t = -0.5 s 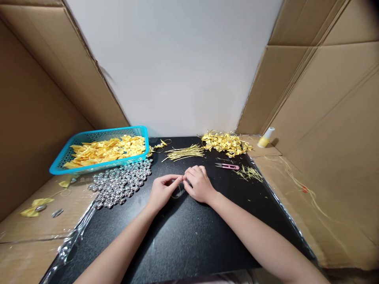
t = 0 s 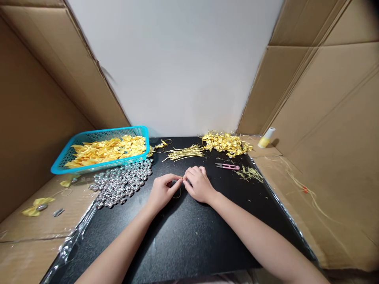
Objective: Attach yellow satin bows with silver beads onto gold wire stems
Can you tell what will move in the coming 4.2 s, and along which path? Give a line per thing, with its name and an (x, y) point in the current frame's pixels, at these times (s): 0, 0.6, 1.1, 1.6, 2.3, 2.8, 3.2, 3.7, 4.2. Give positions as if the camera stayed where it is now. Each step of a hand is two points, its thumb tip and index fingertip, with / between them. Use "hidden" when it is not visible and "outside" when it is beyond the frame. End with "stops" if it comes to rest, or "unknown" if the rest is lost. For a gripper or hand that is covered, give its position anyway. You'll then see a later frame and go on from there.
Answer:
left hand: (183, 181)/(184, 182) (186, 187)/(186, 187) (184, 181)/(182, 183) (183, 180)/(180, 185) (183, 181)/(182, 186) (183, 182)/(182, 188) (181, 186)/(178, 192) (181, 189)/(178, 197) (181, 190)/(179, 197)
right hand: (184, 181)/(184, 182) (185, 180)/(184, 183) (184, 180)/(184, 180) (181, 180)/(185, 182) (186, 178)/(183, 184) (183, 178)/(180, 181) (179, 184)/(179, 185) (178, 190)/(179, 189) (178, 192)/(181, 190)

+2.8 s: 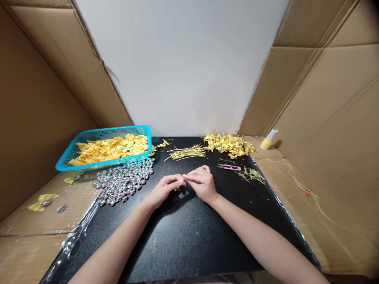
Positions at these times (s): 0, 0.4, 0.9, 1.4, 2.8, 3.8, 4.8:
gold wire stem: (181, 185) (181, 189) (181, 192) (181, 192) (185, 179) (187, 182) (193, 185)
left hand: (184, 182)/(183, 188) (183, 186)/(179, 191) (183, 188)/(179, 196) (183, 190)/(180, 197) (183, 183)/(183, 188) (186, 186)/(184, 192) (193, 183)/(194, 180)
right hand: (184, 178)/(181, 180) (181, 184)/(180, 185) (179, 189)/(181, 189) (180, 192)/(182, 190) (187, 176)/(189, 176) (191, 172)/(194, 173) (189, 172)/(193, 175)

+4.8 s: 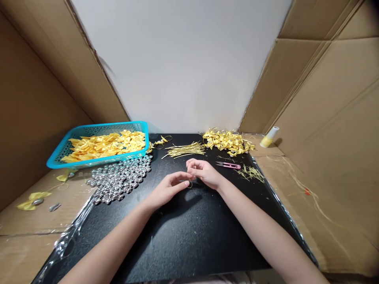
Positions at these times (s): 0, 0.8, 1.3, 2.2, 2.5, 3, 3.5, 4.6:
gold wire stem: (191, 183) (203, 178) stops
left hand: (191, 182)/(193, 178) (200, 176)/(203, 182) (199, 181)/(204, 184) stops
right hand: (187, 170)/(191, 173) (204, 169)/(202, 170) (200, 179)/(201, 177) (203, 180)/(206, 180) (204, 179)/(206, 177) (203, 179)/(203, 179) (208, 180)/(207, 178) (211, 172)/(211, 168)

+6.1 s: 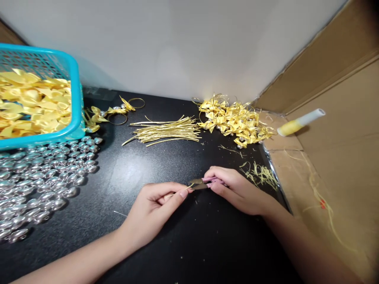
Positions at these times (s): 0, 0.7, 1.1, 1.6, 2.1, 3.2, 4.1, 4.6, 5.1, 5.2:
gold wire stem: (188, 187) (186, 189) (187, 189) (187, 188) (187, 188) (187, 188) (169, 197) hidden hidden hidden
pink thread snips: (206, 181) (204, 183) (204, 183) (206, 181) (204, 183) (205, 182) (212, 158) (219, 170) stops
left hand: (187, 193)/(193, 201) (188, 194)/(192, 204) (188, 195)/(191, 207) (188, 193)/(193, 202) (188, 193)/(191, 204) (188, 195)/(192, 204) (180, 184)/(183, 188) unknown
right hand: (208, 186)/(205, 187) (207, 185)/(206, 191) (206, 186)/(207, 192) (207, 184)/(208, 189) (206, 185)/(207, 191) (208, 184)/(207, 190) (211, 160)/(210, 155) (124, 259)/(118, 202) (246, 216)/(251, 182) (259, 246)/(257, 200)

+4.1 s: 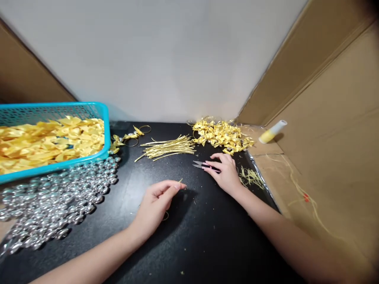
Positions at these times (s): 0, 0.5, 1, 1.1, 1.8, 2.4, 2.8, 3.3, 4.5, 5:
gold wire stem: (173, 196) (73, 171) (43, 190) (37, 193) hidden outside (249, 265) (249, 205) (237, 240) (232, 240)
pink thread snips: (206, 166) (210, 172) (210, 172) (210, 172) (210, 172) (210, 172) (210, 172) (210, 172) hidden hidden
yellow satin bow: hidden hidden hidden hidden hidden hidden hidden hidden (216, 173) (199, 200)
left hand: (180, 184)/(183, 190) (61, 162)/(51, 194) unknown
right hand: (205, 168)/(204, 164) (140, 247)/(135, 202) (231, 205)/(234, 179) (236, 218)/(234, 188) outside (196, 272)/outside (229, 219)/(195, 210) (234, 155)/(228, 167) (232, 187)/(221, 197) (231, 203)/(211, 207)

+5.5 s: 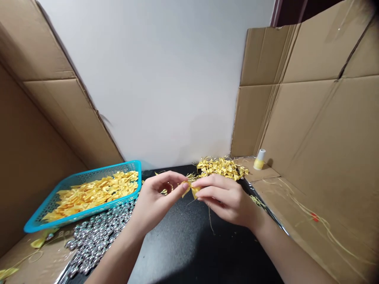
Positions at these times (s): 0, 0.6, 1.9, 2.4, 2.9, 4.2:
gold wire stem: (210, 217) (208, 221) (206, 233) (201, 233) (209, 218) (207, 206)
yellow satin bow: (192, 189) (193, 197) (195, 219) (194, 224) (196, 198) (195, 181)
left hand: (191, 185)/(189, 184) (192, 191)/(200, 188) (193, 214)/(190, 217) (191, 216)/(186, 220) (195, 201)/(185, 201) (180, 168)/(182, 181)
right hand: (202, 198)/(195, 202) (197, 203)/(196, 210) (204, 227)/(206, 233) (205, 235)/(209, 237) (206, 205)/(209, 207) (204, 190)/(197, 192)

